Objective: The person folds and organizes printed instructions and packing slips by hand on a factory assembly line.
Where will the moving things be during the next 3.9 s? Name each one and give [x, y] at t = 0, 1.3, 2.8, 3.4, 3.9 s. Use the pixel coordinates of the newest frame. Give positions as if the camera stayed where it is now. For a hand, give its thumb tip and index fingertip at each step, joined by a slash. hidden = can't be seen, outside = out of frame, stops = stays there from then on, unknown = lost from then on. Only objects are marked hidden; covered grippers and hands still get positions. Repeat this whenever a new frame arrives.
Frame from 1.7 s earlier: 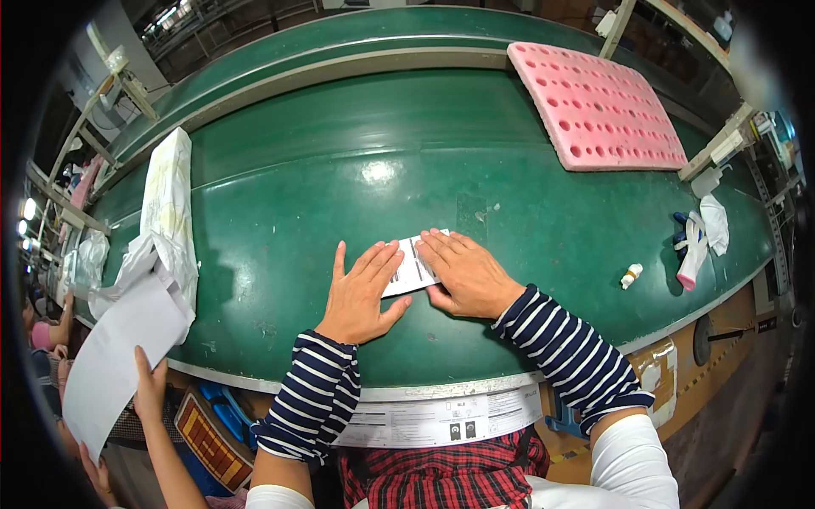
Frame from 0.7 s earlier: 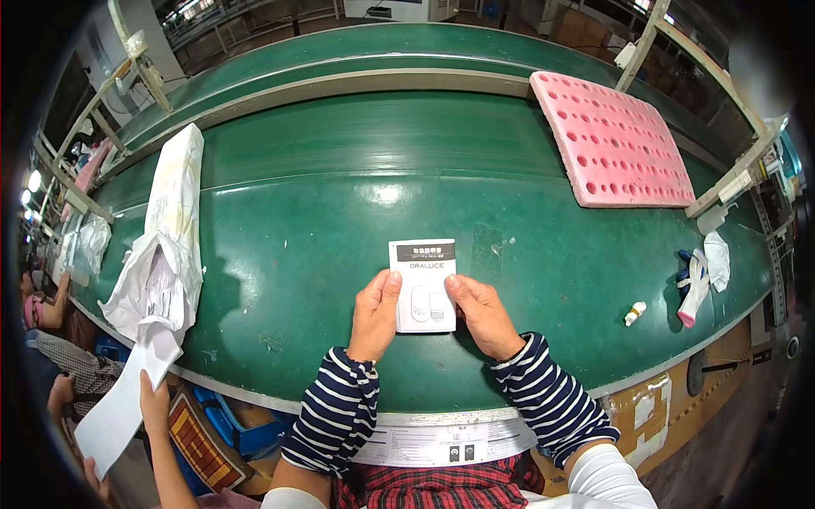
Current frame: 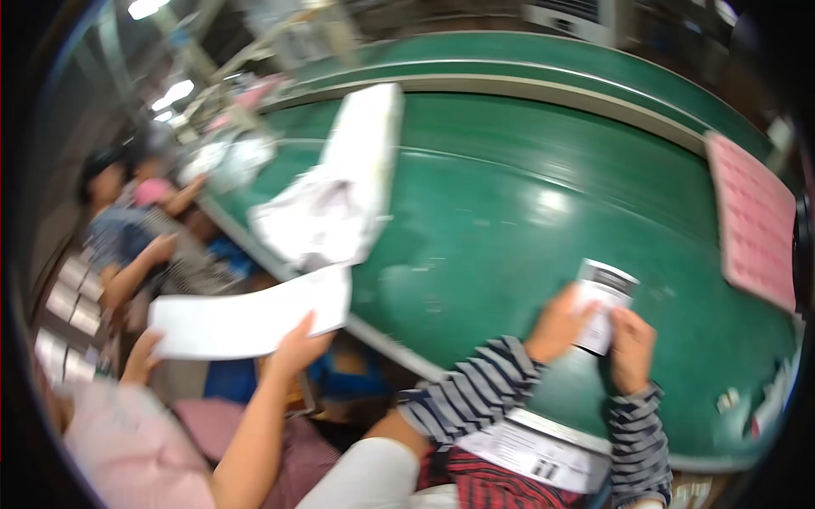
folded white instruction booklet: [601, 305] [649, 311] [525, 315] stops
left hand: [593, 303]/[587, 293] [578, 320]/[597, 309] [570, 207]/[575, 207] [557, 283]/[559, 280] [567, 321]/[569, 314]
right hand: [615, 311]/[602, 318] [629, 306]/[612, 301] [638, 304]/[622, 296] stops

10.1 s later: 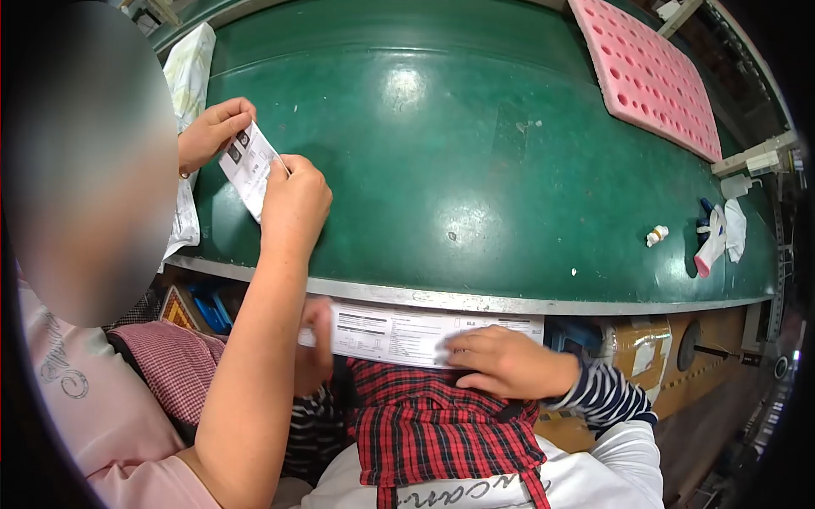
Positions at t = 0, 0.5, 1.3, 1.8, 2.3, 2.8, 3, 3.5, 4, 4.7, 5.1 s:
long printed instruction sheet: [420, 336] [421, 334] [415, 345] [479, 295] outside [496, 207] [476, 207] [435, 160] [421, 166] [417, 125] [410, 120]
left hand: [328, 259]/[322, 243] [396, 368]/[400, 351] [393, 383]/[398, 375] [377, 365]/[393, 354] [86, 161]/[70, 116] [476, 139]/[474, 139] [427, 109]/[431, 107] [403, 71]/[402, 61] [392, 57]/[388, 54] [382, 72]/[386, 71] [380, 55]/[389, 66]
right hand: [461, 386]/[448, 359] [467, 375]/[461, 351] [468, 382]/[464, 371] [595, 254]/[590, 237] [646, 85]/[622, 95] [502, 188]/[506, 193] [500, 201]/[504, 182] [487, 231]/[461, 189] [495, 325]/[447, 298] [434, 96]/[442, 72] [423, 99]/[419, 89]

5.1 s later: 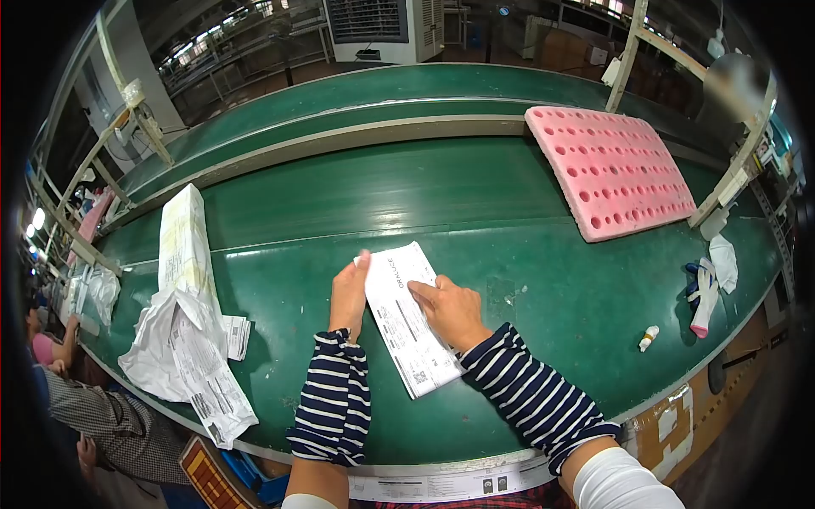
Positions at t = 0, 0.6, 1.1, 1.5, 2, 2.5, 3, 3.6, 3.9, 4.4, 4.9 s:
long printed instruction sheet: [410, 321] [407, 319] [411, 318] [411, 321] [421, 317] [416, 320] [407, 319] [391, 313] [379, 303] [436, 343] [430, 373]
left hand: [371, 258]/[381, 263] [380, 269]/[374, 265] [404, 296]/[409, 269] [417, 310]/[412, 278] [436, 323]/[428, 283] [441, 327]/[429, 281] [387, 352]/[403, 335] [373, 359]/[395, 332] [349, 309]/[338, 273] [406, 385]/[433, 351] [398, 395]/[433, 391]
right hand: [418, 298]/[413, 286] [419, 295]/[422, 276] [419, 294]/[419, 275] [422, 377]/[423, 324] [442, 439]/[438, 373] [443, 437]/[430, 386] [456, 373]/[448, 360] [435, 362]/[424, 345] [449, 319]/[443, 306] [462, 368]/[448, 356] [451, 409]/[431, 375]

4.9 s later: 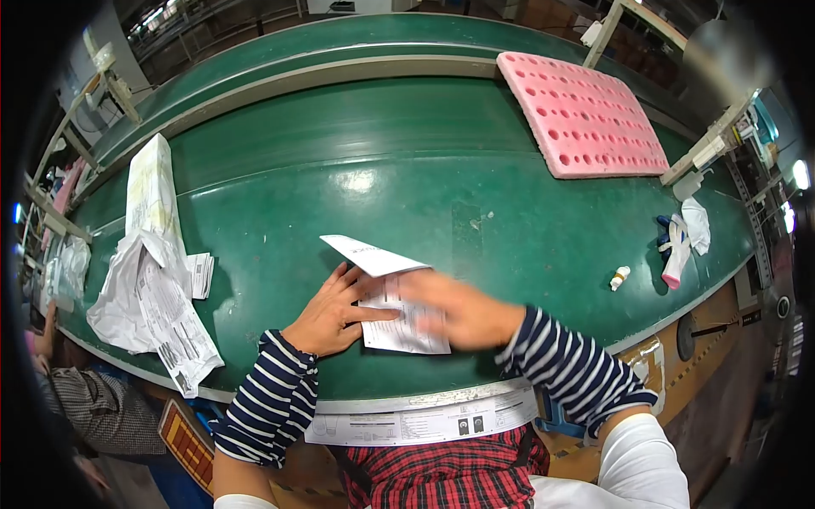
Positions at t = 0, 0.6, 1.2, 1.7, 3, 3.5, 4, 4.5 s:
long printed instruction sheet: [395, 293] [398, 265] [394, 264] [400, 262] [374, 298] [373, 320] [365, 334] [373, 339]
left hand: [363, 321]/[398, 315] [365, 308]/[357, 305] [361, 297]/[345, 308] [363, 290]/[338, 301] [338, 283]/[331, 280] [331, 306]/[335, 298] [327, 320]/[337, 307] [365, 370]/[370, 342]
right hand: [417, 328]/[395, 291] [421, 319]/[431, 316] [418, 293]/[433, 304] [421, 296]/[432, 299] [389, 280]/[386, 269] [395, 296]/[387, 292] [410, 326]/[383, 314] [413, 340]/[384, 325]

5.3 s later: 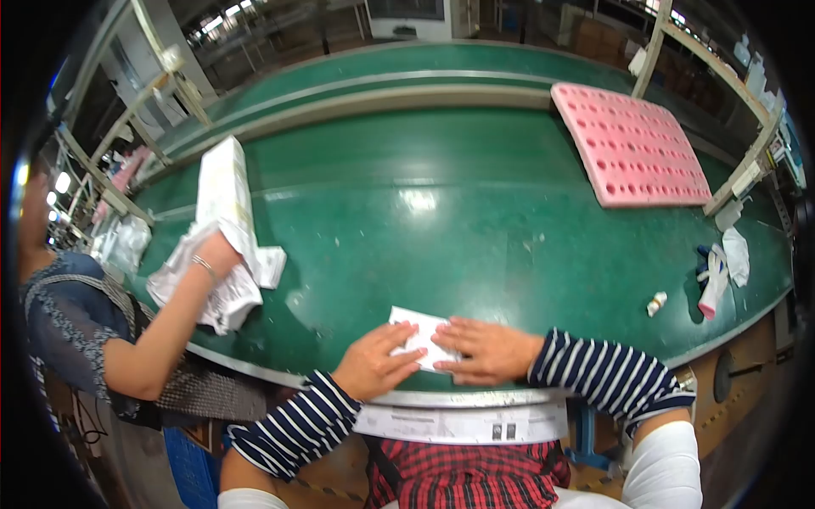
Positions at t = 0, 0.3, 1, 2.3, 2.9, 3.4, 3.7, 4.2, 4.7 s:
long printed instruction sheet: [425, 338] [436, 337] [436, 345] [415, 330] [419, 302] [419, 303] [414, 303] [421, 305] [430, 307]
left hand: [415, 366]/[424, 351] [429, 356]/[450, 328] [431, 351]/[422, 310] [398, 313]/[390, 311] [393, 283]/[395, 280] [402, 284]/[398, 281] [396, 285]/[394, 283] [402, 288]/[406, 283] [412, 291]/[416, 282]
right hand: [458, 380]/[437, 362] [430, 423]/[433, 374] [446, 364]/[457, 334] [427, 308]/[424, 306] [435, 297]/[431, 295] [435, 300]/[428, 298] [433, 301]/[422, 298] [434, 293]/[424, 294] [438, 287]/[433, 283]

